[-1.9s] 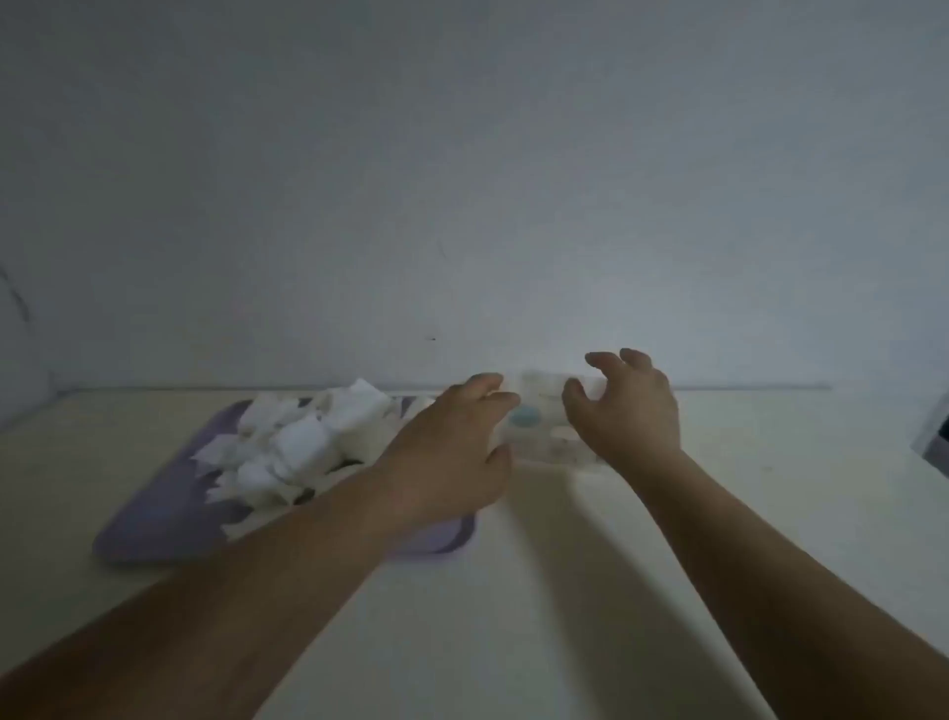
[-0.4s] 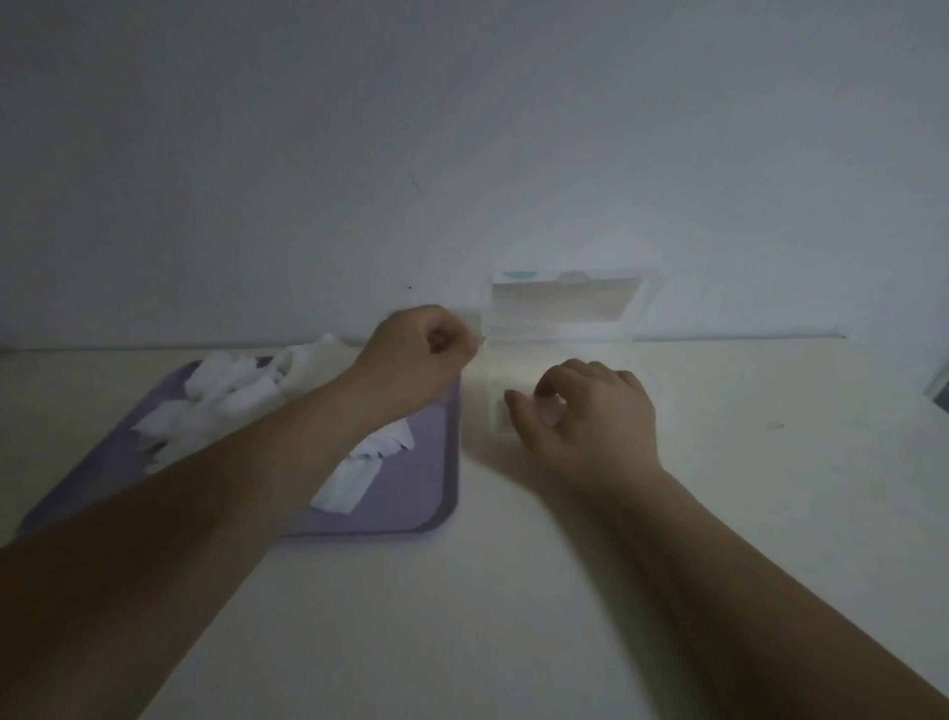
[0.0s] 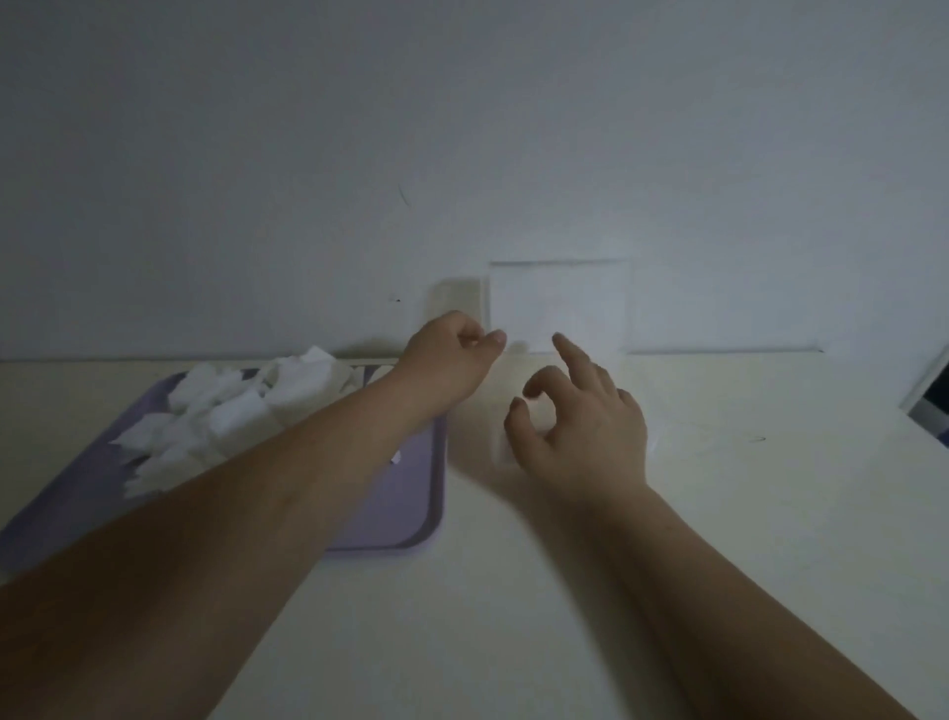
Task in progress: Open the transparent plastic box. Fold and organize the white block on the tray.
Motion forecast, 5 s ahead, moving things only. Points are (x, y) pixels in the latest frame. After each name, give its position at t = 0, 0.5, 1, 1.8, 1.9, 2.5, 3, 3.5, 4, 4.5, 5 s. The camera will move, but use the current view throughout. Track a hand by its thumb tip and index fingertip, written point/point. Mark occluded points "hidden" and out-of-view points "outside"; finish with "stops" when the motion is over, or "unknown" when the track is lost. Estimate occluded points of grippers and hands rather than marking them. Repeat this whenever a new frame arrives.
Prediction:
transparent plastic box with hinged lid: (564, 356) (546, 382) stops
stack of white cotton pads: hidden hidden (345, 436) (360, 407) (353, 405) (360, 412) (375, 404) (373, 409) (362, 416) (359, 414) (367, 418)
left hand: (506, 329)/(488, 334) (428, 383)/(439, 360) (307, 476)/(307, 470) (322, 420)/(333, 385) (315, 408)/(328, 363) (362, 423)/(336, 374) (353, 431)/(352, 388) (335, 435)/(345, 386) (334, 411)/(340, 406) (325, 415)/(336, 401) (334, 417)/(348, 401)
right hand: (519, 409)/(527, 407) (477, 415)/(483, 386) (376, 481)/(366, 433) (387, 414)/(365, 379) (387, 417)/(361, 382) (360, 421)/(362, 390) (381, 401)/(382, 396) (392, 396)/(388, 397) (389, 386)/(379, 376) (368, 398)/(377, 399) (377, 394)/(391, 407)

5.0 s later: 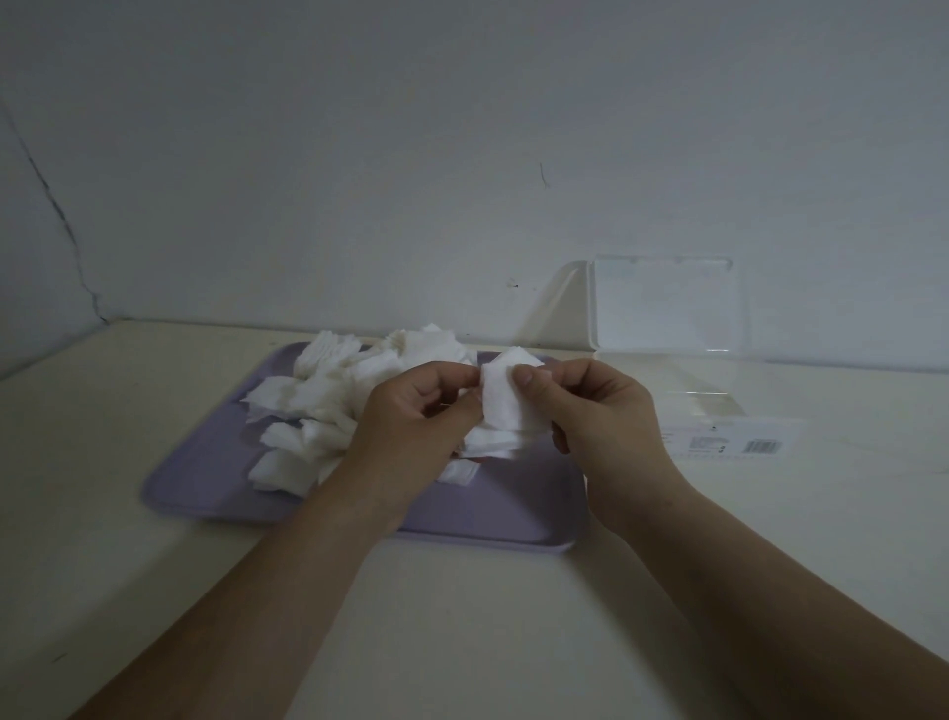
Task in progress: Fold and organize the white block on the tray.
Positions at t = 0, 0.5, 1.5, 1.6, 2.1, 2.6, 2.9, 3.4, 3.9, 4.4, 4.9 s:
stack of white cotton pads: (510, 401) (513, 401) (499, 409) (495, 410) (511, 403) (498, 426) (495, 420) (503, 422) (513, 429) (517, 421) (513, 408)
white cotton pad: hidden hidden hidden hidden hidden hidden hidden hidden (437, 432) (452, 407) (488, 440)
left hand: (473, 398)/(488, 382) (480, 396)/(493, 374) (475, 409)/(479, 367) (474, 406)/(475, 369) (502, 415)/(485, 374) (497, 446)/(494, 425) (501, 436)/(501, 421) (488, 435)/(504, 412) (439, 436)/(441, 398) (453, 409)/(461, 395) (482, 429)/(486, 389)
right hand: (526, 376)/(539, 392) (522, 376)/(514, 376) (520, 399)/(492, 395) (523, 411)/(489, 395) (512, 417)/(501, 386) (531, 452)/(495, 381) (531, 450)/(495, 379) (512, 434)/(499, 382) (521, 438)/(514, 394) (511, 427)/(521, 407) (514, 427)/(518, 386)

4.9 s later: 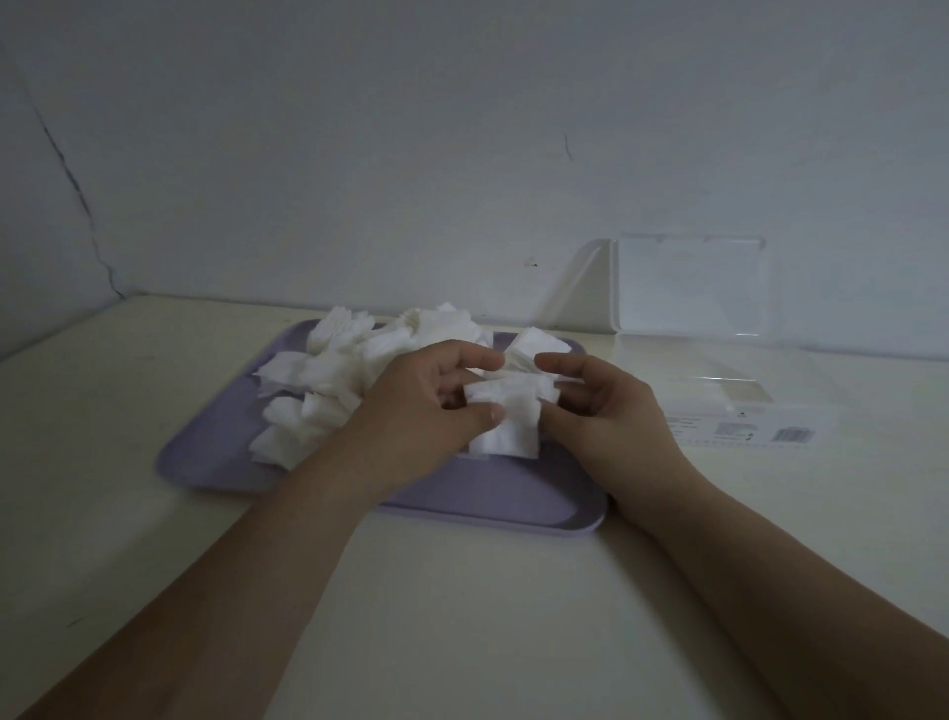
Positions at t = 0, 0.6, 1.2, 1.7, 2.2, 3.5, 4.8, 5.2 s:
stack of white cotton pads: (531, 389) (531, 394) (537, 386) (525, 409) (529, 406) (530, 397) (521, 383) (522, 390)
white cotton pad: hidden hidden hidden hidden hidden (486, 448) (507, 438) (506, 403)
left hand: (499, 409)/(504, 368) (514, 408)/(498, 389) (492, 398)/(487, 398) (496, 391)/(488, 397) (512, 432)/(508, 403) (478, 421)/(461, 376) (491, 432)/(507, 413) (503, 418)/(483, 391)
right hand: (532, 408)/(537, 366) (530, 398)/(526, 378) (551, 389)/(541, 373) (535, 384)/(524, 388) (556, 428)/(531, 364) (540, 407)/(542, 365) (531, 412)/(536, 373) (500, 432)/(516, 372)

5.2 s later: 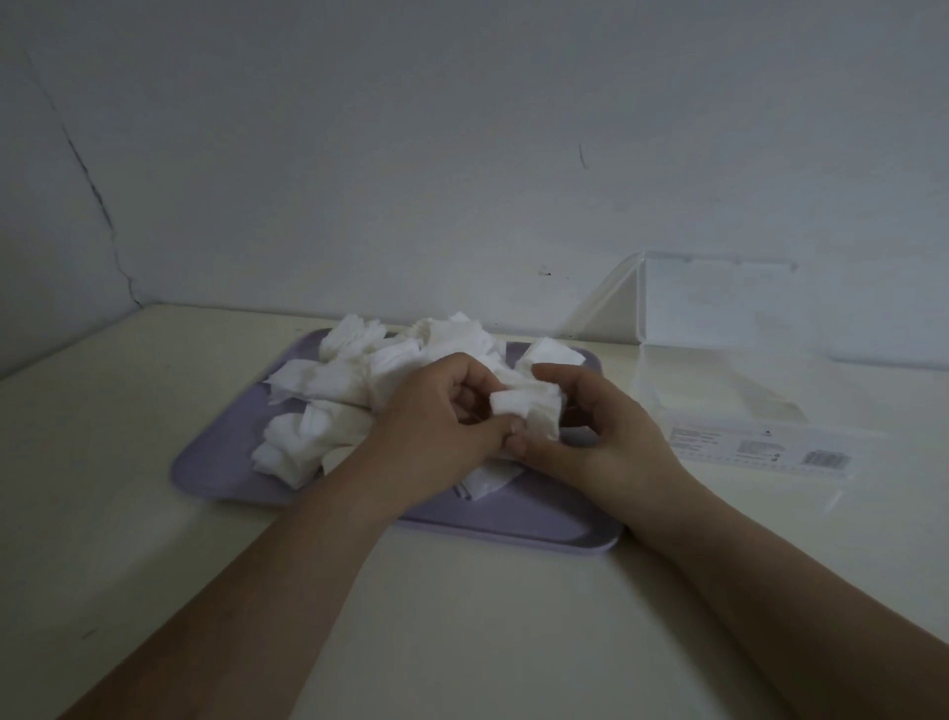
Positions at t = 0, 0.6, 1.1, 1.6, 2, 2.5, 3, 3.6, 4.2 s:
stack of white cotton pads: (537, 401) (535, 409) (534, 421) (541, 405) (541, 405) (552, 394) (543, 397) (532, 399) (522, 413)
white cotton pad: (488, 478) (488, 478) (488, 478) (475, 471) (471, 461) (522, 411) (515, 432) (507, 424) (510, 437)
left hand: (518, 430)/(498, 401) (534, 444)/(515, 392) (523, 401)/(524, 400) (488, 459)/(471, 429) (482, 442)/(474, 412) (507, 415)/(498, 392) (504, 430)/(500, 409) (504, 413)/(491, 400) (518, 431)/(495, 413)
right hand: (515, 443)/(531, 383) (550, 460)/(535, 347) (540, 451)/(528, 361) (548, 413)/(560, 364) (548, 411)/(563, 363) (544, 424)/(560, 367) (551, 429)/(557, 372) (539, 418)/(545, 379) (535, 435)/(529, 381)

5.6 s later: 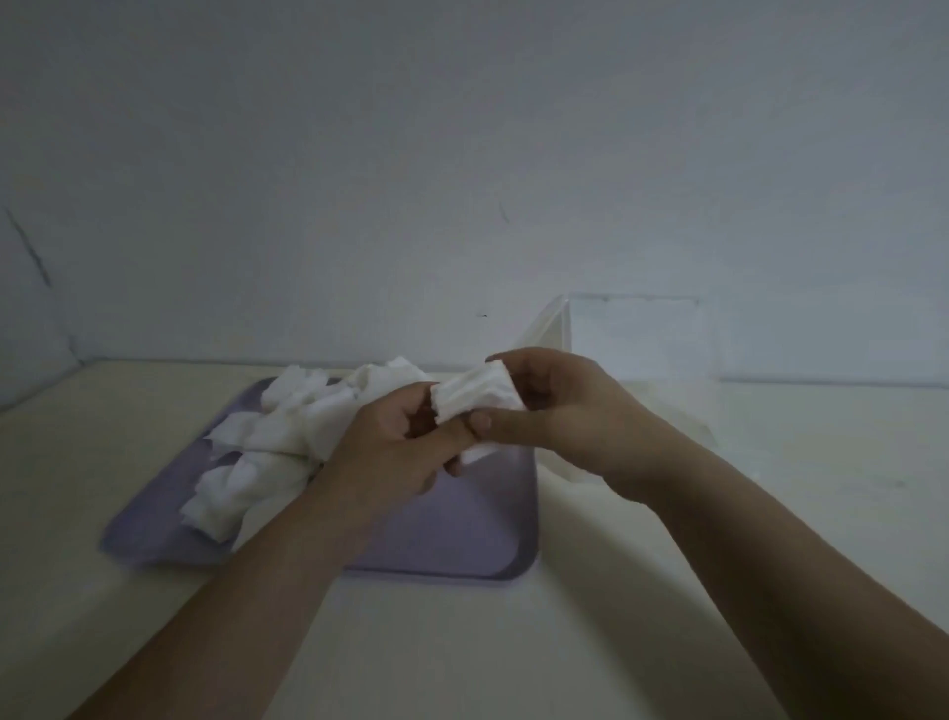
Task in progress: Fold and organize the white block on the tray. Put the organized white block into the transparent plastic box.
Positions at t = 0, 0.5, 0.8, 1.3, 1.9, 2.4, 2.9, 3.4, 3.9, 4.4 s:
stack of white cotton pads: (479, 405) (628, 383) (614, 398) (612, 403) (615, 412) stops
stack of white cotton pads: (484, 392) (484, 392) (484, 392) (484, 392) (484, 392) (508, 417) (465, 462) (476, 448) (470, 469) (491, 446)
left hand: (485, 417)/(478, 410) (589, 398)/(585, 377) (604, 424)/(604, 399) (618, 457)/(602, 396) (575, 438)/(580, 379) (501, 433)/(484, 447) (485, 483)/(476, 445) (463, 473)/(461, 416) (451, 430)/(463, 443) (395, 432)/(391, 395)
right hand: (479, 427)/(479, 382) (615, 380)/(648, 398) (594, 405)/(644, 406) (590, 413)/(612, 377) (651, 399)/(621, 339) (525, 426)/(502, 381) (500, 465)/(484, 434) (491, 467)/(486, 422) (479, 471)/(456, 423) (491, 446)/(494, 417)

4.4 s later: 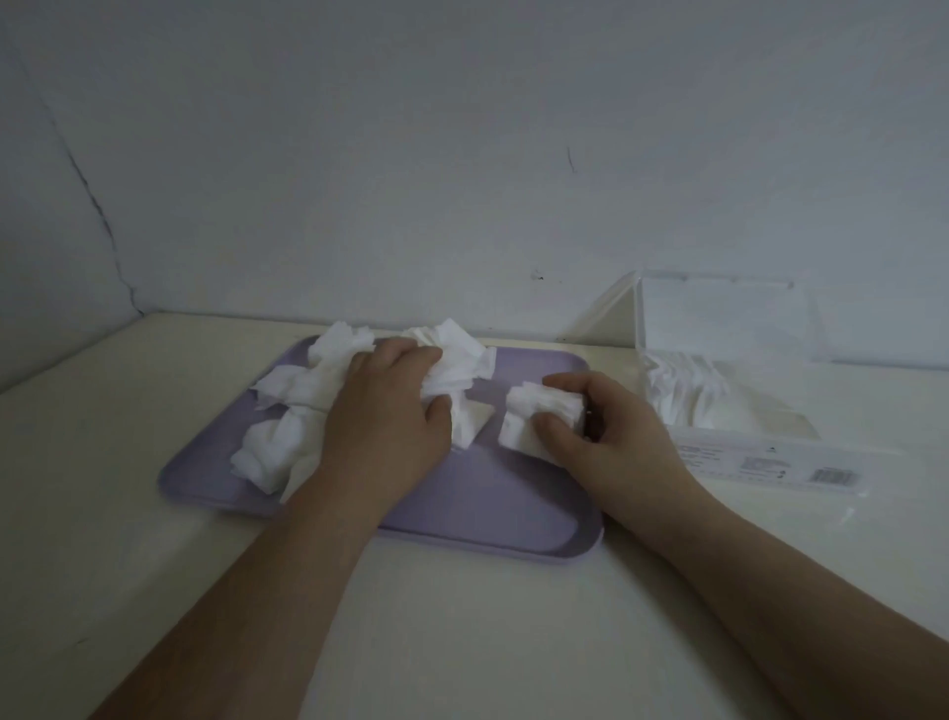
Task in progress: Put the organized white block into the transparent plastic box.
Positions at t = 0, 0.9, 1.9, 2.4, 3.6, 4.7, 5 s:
stack of white cotton pads: (540, 420) (549, 413) (535, 411) (533, 417) (529, 432) (518, 436) (519, 435)
white cotton pad: (446, 386) (478, 371) (514, 454) (519, 445) (516, 449) hidden hidden
left hand: (439, 398)/(434, 359) (485, 390)/(469, 348) (504, 457)/(509, 425) (513, 428)/(499, 408) (510, 431)/(498, 415) (490, 403)/(493, 437) (482, 409)/(487, 427)
right hand: (542, 418)/(546, 387) (549, 420)/(559, 375) (541, 431)/(546, 387) (538, 419)/(540, 390) (525, 446)/(531, 397) (544, 454)/(512, 393) (547, 450)/(513, 394)

